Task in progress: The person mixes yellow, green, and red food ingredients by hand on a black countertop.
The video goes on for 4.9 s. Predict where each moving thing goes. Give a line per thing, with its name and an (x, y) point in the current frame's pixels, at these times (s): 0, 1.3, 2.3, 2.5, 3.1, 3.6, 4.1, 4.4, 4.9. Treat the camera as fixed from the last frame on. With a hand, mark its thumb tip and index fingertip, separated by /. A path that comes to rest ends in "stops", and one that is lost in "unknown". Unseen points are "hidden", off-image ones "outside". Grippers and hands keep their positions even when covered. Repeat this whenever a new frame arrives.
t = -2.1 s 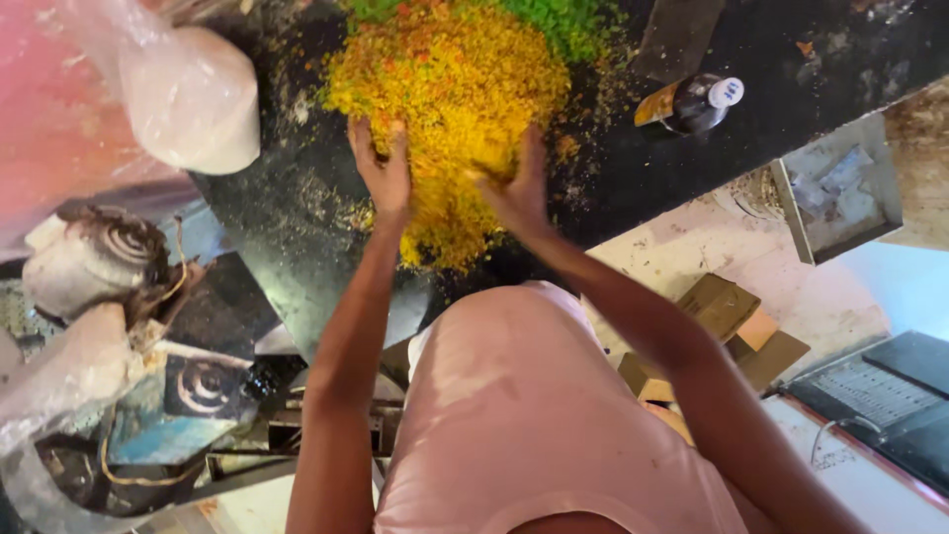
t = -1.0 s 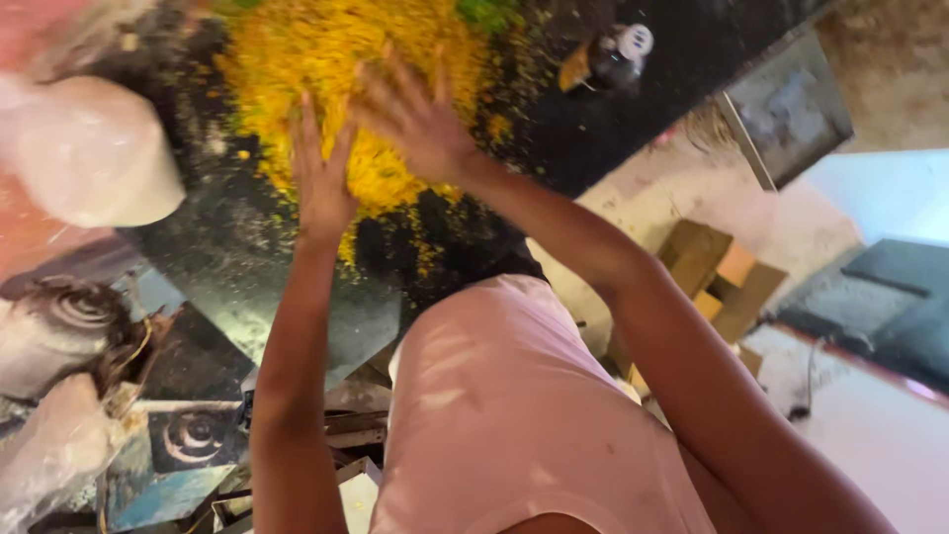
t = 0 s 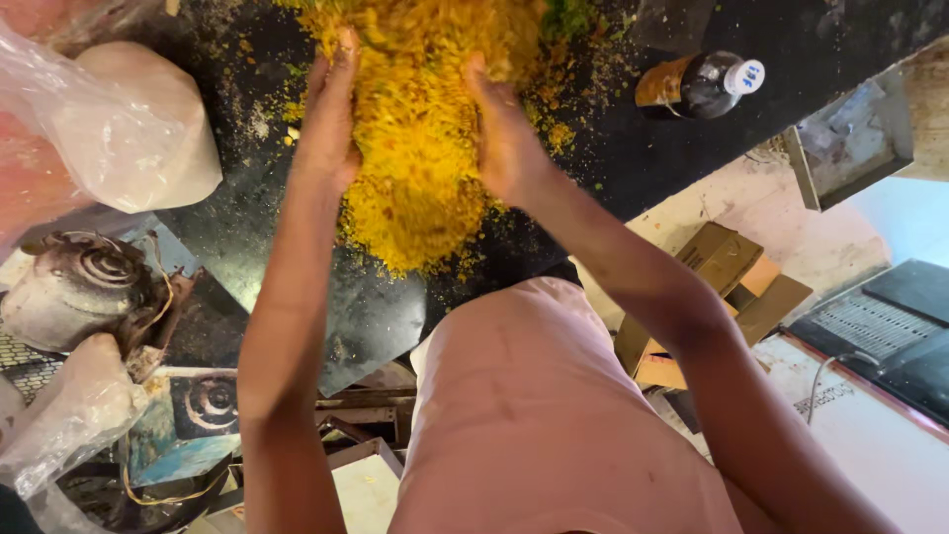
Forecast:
pile of yellow, green and red food bits: (420, 111) (420, 139) (420, 64) (415, 28) outside (412, 40) (391, 48) (398, 62) (401, 64)
left hand: (345, 53)/(340, 35) (437, 248)/(400, 172) (331, 96)/(332, 61) (290, 46)/outside outside outside (367, 112)/(308, 53) (346, 114)/(289, 87) (344, 36)/outside
right hand: (486, 68)/(456, 66) (477, 237)/(493, 146) (435, 97)/(443, 51) (426, 34)/outside outside outside (395, 89)/(368, 12) (460, 96)/(525, 9) outside

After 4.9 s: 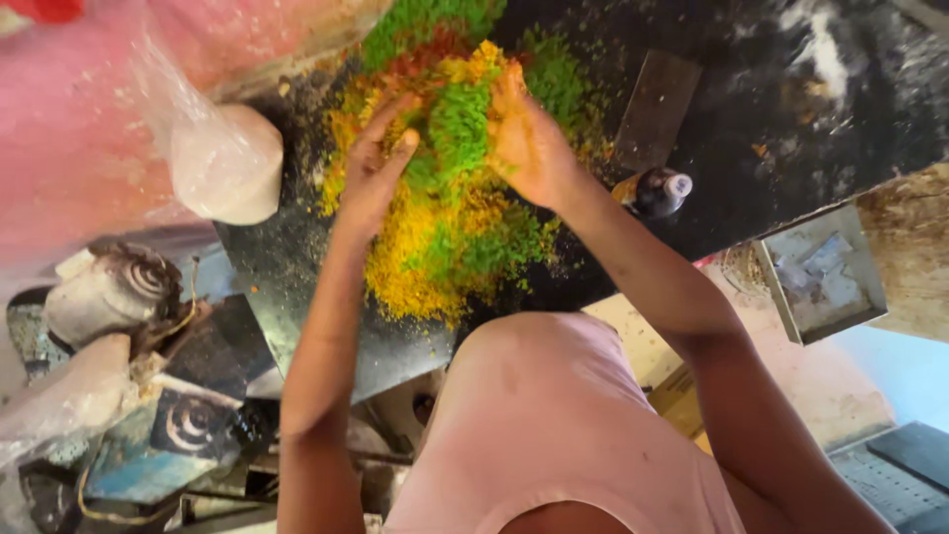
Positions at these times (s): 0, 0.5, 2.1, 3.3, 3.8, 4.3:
pile of yellow, green and red food bits: (449, 163) (451, 156) (459, 151) (409, 202) (399, 185) (445, 177)
left hand: (415, 138)/(410, 101) (386, 130)/(363, 99) (430, 159)/(411, 89) (302, 92)/(282, 79) (286, 66)/(319, 60) (389, 112)/(372, 83)
right hand: (516, 82)/(494, 61) (496, 100)/(530, 84) (517, 137)/(509, 74) unknown

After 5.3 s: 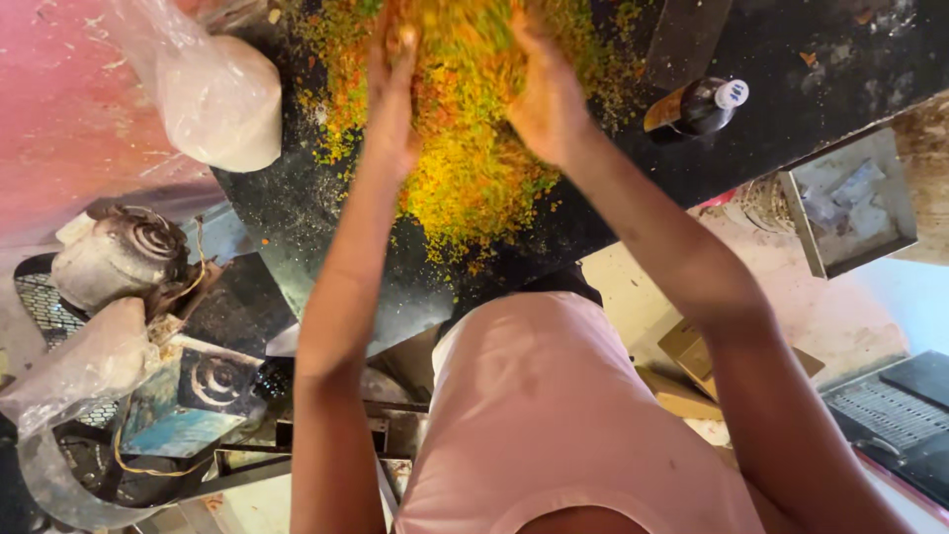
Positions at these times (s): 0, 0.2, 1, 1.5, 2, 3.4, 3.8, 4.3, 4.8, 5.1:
pile of yellow, green and red food bits: (463, 111) (455, 115) (461, 103) (469, 117) (464, 96) (451, 96) (451, 89) (474, 70) (466, 114) (452, 96)
dark bottle with white cap: (695, 108) (695, 108) (695, 108) (695, 108) (695, 108) (695, 108) (695, 108) (811, 53) (852, 49) (852, 49)
left hand: (413, 49)/(388, 16) (381, 15)/outside (391, 94)/(424, 87) (373, 27)/(348, 5) (381, 38)/(424, 34) (421, 155)/(398, 115) (488, 247)/(439, 194) (459, 54)/outside (466, 245)/(449, 199) (462, 197)/(444, 149)
right hand: (527, 38)/(501, 15) (493, 130)/(526, 46) (465, 105)/(481, 68) (572, 59)/(619, 6) (529, 15)/(501, 20) (520, 135)/(519, 107) (651, 177)/(696, 169) (744, 74)/(851, 44) (576, 218)/(596, 188) (478, 198)/(464, 183)

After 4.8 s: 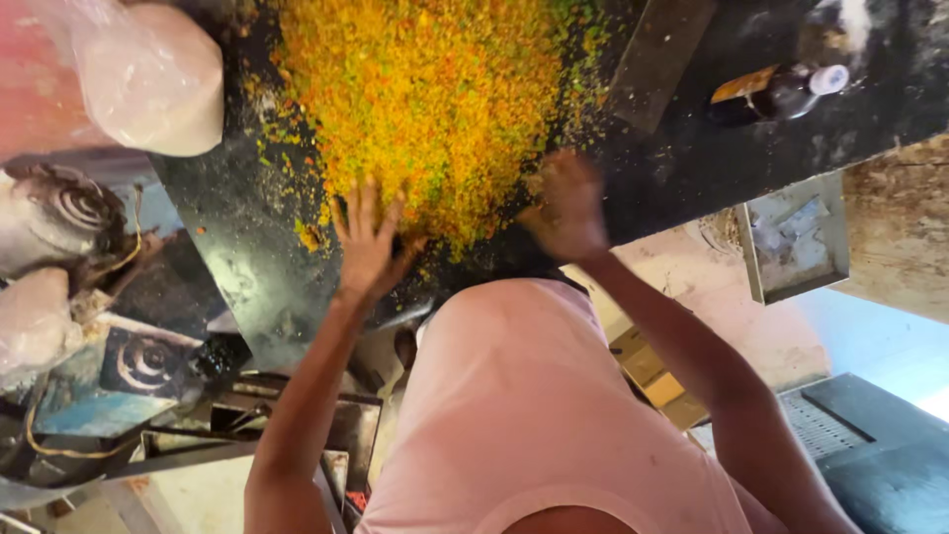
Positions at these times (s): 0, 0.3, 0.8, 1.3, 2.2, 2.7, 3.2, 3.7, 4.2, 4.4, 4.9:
pile of yellow, green and red food bits: (423, 104) (410, 83) (409, 63) (413, 62) (429, 10) (436, 38) (438, 41) (430, 39) (429, 13) (429, 2) (428, 15)
left hand: (418, 240)/(402, 191) (416, 190)/(399, 138) (350, 80)/(301, 7) (334, 87)/(361, 71) (391, 158)/(398, 107) (390, 130)/(366, 55) (359, 97)/(358, 85) (353, 66)/(361, 28) (410, 190)/(386, 126) (389, 69)/outside (368, 120)/(348, 106)
right hand: (529, 219)/(550, 191) (432, 192)/(418, 176) (486, 75)/outside (443, 73)/(409, 68) (451, 101)/(399, 91) (464, 130)/(453, 85) (453, 121)/(472, 87) (449, 86)/(447, 40) (429, 158)/(401, 143) (447, 23)/outside (440, 143)/(483, 97)

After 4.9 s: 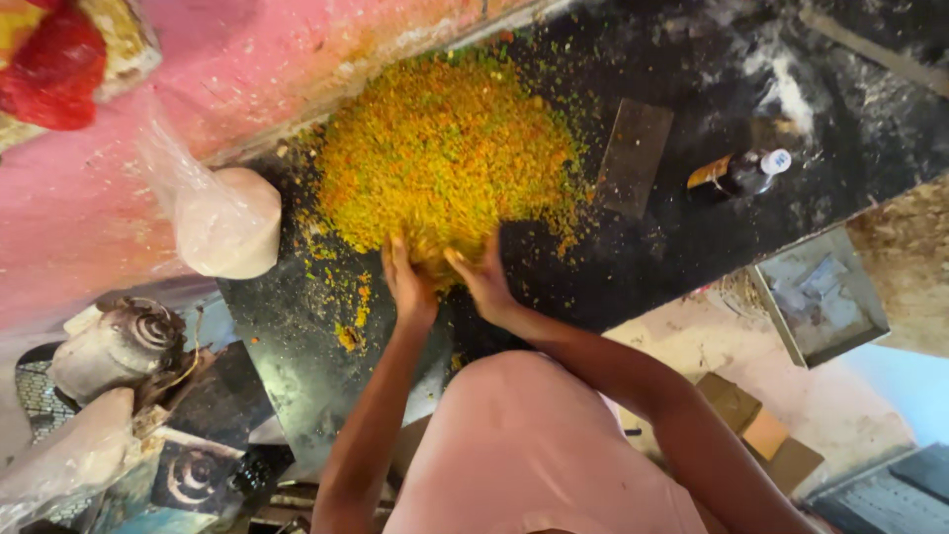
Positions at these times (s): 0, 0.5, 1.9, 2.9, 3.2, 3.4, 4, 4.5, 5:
pile of yellow, green and red food bits: (445, 163) (455, 171) (448, 208) (444, 200) (442, 205) (442, 205) (447, 216) (425, 217) (431, 204)
left hand: (401, 243)/(386, 233) (406, 176)/(382, 145) (354, 176)/(347, 156) (446, 259)/(430, 218) (465, 340)/(454, 306) (432, 286)/(439, 241) (373, 171)/(355, 171) (392, 171)/(379, 154) (439, 305)/(417, 252)
right hand: (459, 255)/(493, 216) (465, 166)/(476, 132) (498, 180)/(510, 135) (463, 235)/(468, 190) (508, 310)/(492, 292) (506, 228)/(494, 218) (501, 160)/(514, 152) (429, 164)/(427, 144) (483, 287)/(472, 250)

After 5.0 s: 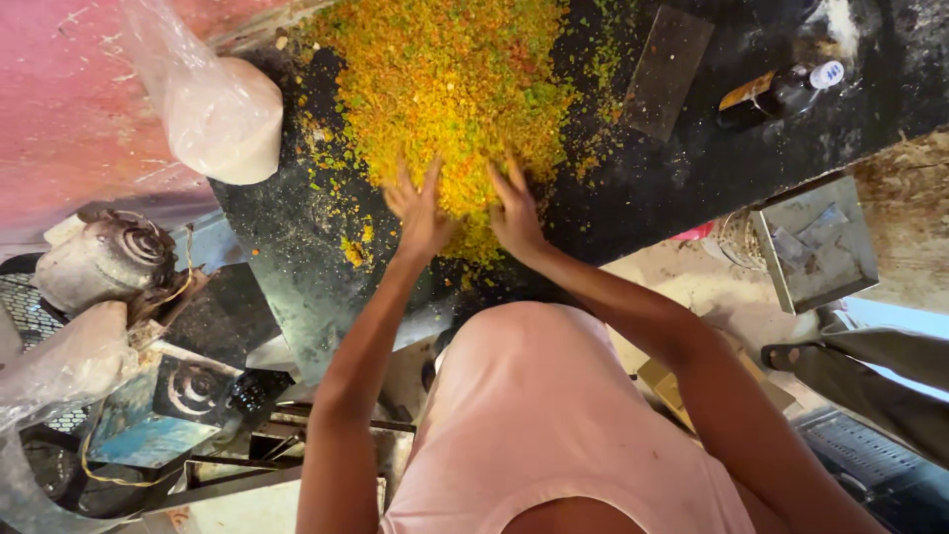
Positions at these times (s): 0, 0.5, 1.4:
pile of yellow, green and red food bits: (452, 104) (454, 108) (477, 110)
left hand: (451, 218)/(432, 157) (450, 135)/(423, 73) (441, 95)/(443, 70)
right hand: (499, 201)/(493, 157) (478, 106)/(487, 58) (533, 25)/(527, 7)

